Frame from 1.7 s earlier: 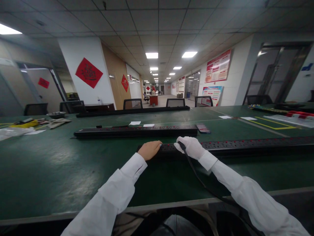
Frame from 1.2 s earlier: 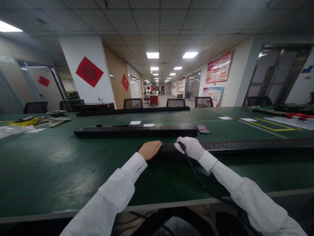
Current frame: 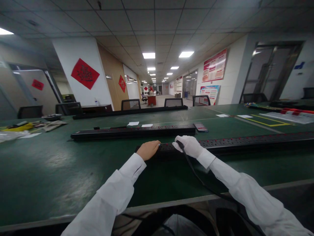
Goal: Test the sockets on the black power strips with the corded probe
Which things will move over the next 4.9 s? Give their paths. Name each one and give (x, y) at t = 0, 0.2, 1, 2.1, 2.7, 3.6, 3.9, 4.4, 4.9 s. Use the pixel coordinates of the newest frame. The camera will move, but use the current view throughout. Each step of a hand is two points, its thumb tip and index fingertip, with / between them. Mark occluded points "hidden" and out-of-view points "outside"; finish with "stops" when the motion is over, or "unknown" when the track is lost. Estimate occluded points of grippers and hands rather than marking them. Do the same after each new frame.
black corded probe plug: (181, 145) (181, 144) (180, 144) (181, 144) (181, 145) (172, 144) stops

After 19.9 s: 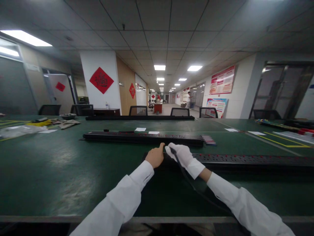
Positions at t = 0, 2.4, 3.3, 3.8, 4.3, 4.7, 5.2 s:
black corded probe plug: hidden (218, 142) (236, 140) (213, 157) (200, 157) (220, 152) (208, 150)
long black power strip: (142, 138) (149, 137) (155, 142) (138, 151) (135, 147) (140, 155) (136, 157)
left hand: (161, 150)/(162, 145) (173, 139)/(171, 129) (181, 150)/(180, 136) (177, 167)/(180, 150) (128, 143)/(132, 142) (134, 148)/(133, 150) (135, 150)/(135, 150)

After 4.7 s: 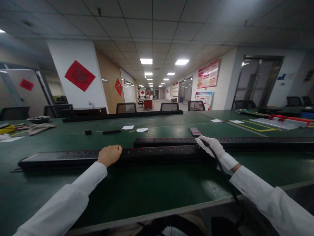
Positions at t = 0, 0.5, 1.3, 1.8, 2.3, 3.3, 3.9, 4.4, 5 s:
black corded probe plug: (205, 143) (193, 143) (192, 148) stops
left hand: (120, 148)/(118, 150) (121, 150)/(121, 150) (124, 149)/(124, 150) (126, 151)/(130, 147) (133, 149)/(135, 148) (182, 158)/(180, 146) (182, 158)/(180, 146) unknown
right hand: (198, 140)/(198, 143) (185, 141)/(188, 145) (186, 145)/(186, 146) (186, 146)/(186, 146) (187, 146)/(185, 146) (186, 146)/(185, 146) (188, 147)/(184, 145) (189, 148)/(184, 146) (187, 149)/(183, 146)

